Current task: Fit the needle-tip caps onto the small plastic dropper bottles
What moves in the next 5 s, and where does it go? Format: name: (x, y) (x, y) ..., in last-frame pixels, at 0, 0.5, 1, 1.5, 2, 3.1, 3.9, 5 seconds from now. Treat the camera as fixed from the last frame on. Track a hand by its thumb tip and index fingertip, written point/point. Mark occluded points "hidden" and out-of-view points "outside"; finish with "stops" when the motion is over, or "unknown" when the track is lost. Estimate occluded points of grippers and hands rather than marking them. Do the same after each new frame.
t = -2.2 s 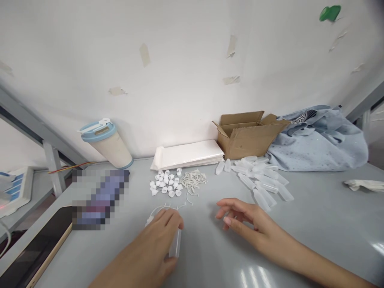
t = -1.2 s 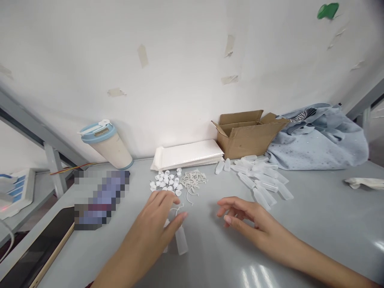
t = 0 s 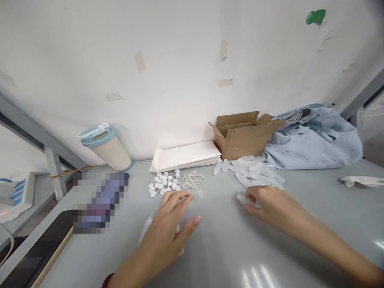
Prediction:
small translucent dropper bottle: (246, 200) (224, 214) (223, 217) (222, 215) (216, 237) (186, 239) (178, 240) (181, 241)
white needle-tip cap: (194, 195) (205, 208) (211, 212) (214, 207) (213, 215) hidden hidden (181, 225)
left hand: (195, 215)/(197, 200) (209, 242)/(210, 215) (213, 250)/(214, 220) (217, 257)/(219, 218) (214, 245)/(217, 219) (180, 249)/(189, 236) (166, 253)/(183, 236) (194, 205)/(193, 204)
right hand: (249, 203)/(253, 207) (227, 220)/(223, 216) (225, 224)/(213, 210) (224, 222)/(215, 208) (220, 227)/(207, 219) (214, 246)/(206, 242) (214, 249)/(206, 247) (251, 180)/(246, 181)

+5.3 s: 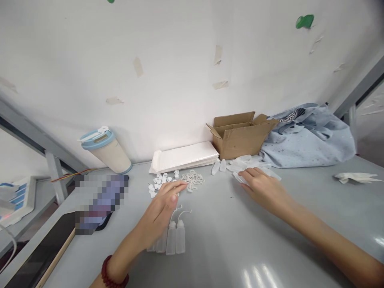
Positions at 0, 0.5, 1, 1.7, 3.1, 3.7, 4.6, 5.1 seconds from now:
small translucent dropper bottle: (241, 179) (232, 187) (226, 198) (223, 204) (216, 214) (217, 209) (215, 224) (212, 229)
white needle-tip cap: hidden hidden hidden (187, 194) (208, 202) (213, 200) (209, 211) (209, 214)
left hand: (177, 192)/(189, 188) (187, 205)/(191, 202) (183, 199)/(189, 198) (190, 208)/(192, 203) (212, 258)/(216, 207) (220, 272)/(219, 219) (213, 240)/(210, 215) (210, 237)/(213, 218)
right hand: (245, 182)/(242, 180) (238, 191)/(232, 188) (231, 202)/(224, 196) (228, 207)/(221, 203) (221, 224)/(210, 202) (221, 217)/(212, 201) (217, 233)/(210, 217) (215, 238)/(210, 224)

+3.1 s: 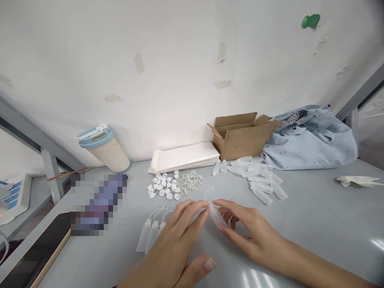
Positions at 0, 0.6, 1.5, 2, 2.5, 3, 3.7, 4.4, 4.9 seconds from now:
small translucent dropper bottle: (152, 238) (152, 238) (152, 238) (152, 238) hidden hidden (153, 242) (157, 228) (153, 229)
small translucent dropper bottle: (161, 228) (161, 228) (161, 228) (161, 228) (161, 228) (161, 228) (160, 244) (165, 226) (162, 224)
small translucent dropper bottle: (170, 247) (170, 247) (170, 247) (170, 247) (170, 247) (170, 247) (170, 243) (171, 229) (169, 229)
small translucent dropper bottle: (180, 242) (180, 242) (180, 242) (180, 242) (180, 242) (180, 242) (180, 240) (179, 228) (175, 233)
small translucent dropper bottle: (217, 217) (219, 212) (216, 227) (214, 232) (191, 243) (189, 240) (190, 239) (190, 224) (184, 225)
white needle-tip cap: (180, 226) (180, 226) (180, 226) (180, 226) (180, 226) (180, 226) (181, 224) (180, 212) (177, 213)
white needle-tip cap: (210, 205) (214, 202) (210, 213) (210, 216) (198, 221) (187, 225) (188, 222) (186, 216) (185, 211)
left hand: (214, 264)/(218, 210) (222, 278)/(221, 222) (215, 243)/(211, 217) (211, 240)/(215, 221) (183, 256)/(196, 236) (157, 255)/(173, 217) (164, 256)/(155, 209) (174, 246)/(161, 200) (169, 192)/(169, 184)
right hand: (223, 227)/(211, 204) (223, 220)/(213, 202) (218, 236)/(212, 219) (216, 241)/(211, 226) (219, 240)/(211, 231) (218, 247)/(209, 238) (176, 271)/(187, 232) (177, 250)/(188, 218) (231, 185)/(234, 183)

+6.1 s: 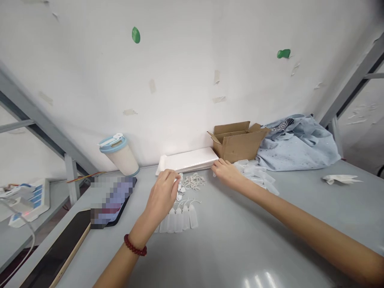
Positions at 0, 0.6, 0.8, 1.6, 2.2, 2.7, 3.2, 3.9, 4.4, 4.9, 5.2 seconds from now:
small translucent dropper bottle: (215, 170) (216, 199) (215, 205) (213, 206) (214, 206) (212, 206) (213, 209) (208, 207) (209, 205) (201, 213) (200, 213)
white needle-tip cap: (179, 177) (194, 190) (206, 202) (207, 201) (208, 203) (209, 203) (212, 201) (208, 201) (209, 199) hidden hidden
left hand: (177, 180)/(181, 181) (194, 189)/(193, 190) (206, 200)/(206, 205) (206, 203)/(213, 205) (207, 204)/(205, 223) (208, 205)/(212, 212) (216, 225)/(219, 201) (209, 221)/(212, 204) (211, 222)/(213, 203) (197, 224)/(205, 215) (195, 225)/(204, 218)
right hand: (211, 176)/(209, 168) (217, 201)/(213, 197) (217, 210)/(210, 205) (216, 215)/(205, 198) (218, 216)/(204, 201) (216, 217)/(203, 204) (216, 205)/(206, 205) (211, 215)/(204, 207) (209, 212)/(203, 206) (210, 222)/(202, 213) (212, 230)/(201, 216)

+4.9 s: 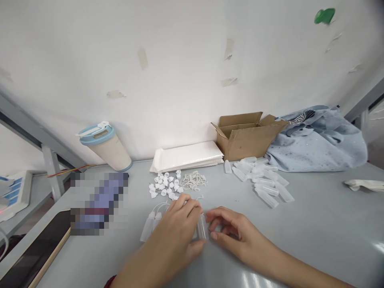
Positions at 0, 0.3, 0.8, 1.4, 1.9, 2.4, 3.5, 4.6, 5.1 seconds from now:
small translucent dropper bottle: (228, 166) (228, 166) (228, 166) (228, 167) (228, 170) (229, 178) (224, 205) (224, 226) (213, 224)
white needle-tip cap: hidden hidden hidden hidden hidden (199, 179) (219, 195) (220, 210) (208, 211)
left hand: (195, 235)/(206, 225) (194, 236)/(205, 228) (195, 235)/(205, 221) (202, 208)/(201, 201) (207, 212)/(202, 201) (197, 200)/(199, 179) (232, 252)/(229, 201) (223, 232)/(222, 209) (206, 231)/(214, 221)
right hand: (212, 235)/(203, 221) (214, 244)/(201, 225) (214, 246)/(200, 226) (225, 184)/(225, 169) (228, 181)/(225, 177) (235, 183)/(232, 185) (226, 213)/(216, 195) (223, 215)/(219, 212) (216, 221)/(209, 218)

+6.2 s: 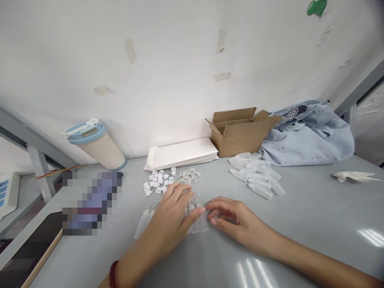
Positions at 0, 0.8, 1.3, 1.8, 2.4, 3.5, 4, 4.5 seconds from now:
small translucent dropper bottle: hidden (237, 172) (234, 175) (212, 199) (216, 198) (214, 194) (215, 194) (214, 206)
white needle-tip cap: hidden hidden (184, 171) (204, 191) (210, 191) (209, 186) (210, 187) (208, 196)
left hand: (200, 208)/(198, 197) (180, 183)/(188, 177) (180, 188)/(187, 170) (212, 224)/(209, 192) (221, 245)/(216, 197) unknown
right hand: (211, 219)/(203, 215) (241, 178)/(233, 174) (244, 180)/(233, 178) (218, 208)/(210, 197) (220, 204)/(210, 185) (216, 198)/(211, 187) (216, 199)/(210, 187) (215, 205)/(208, 197)

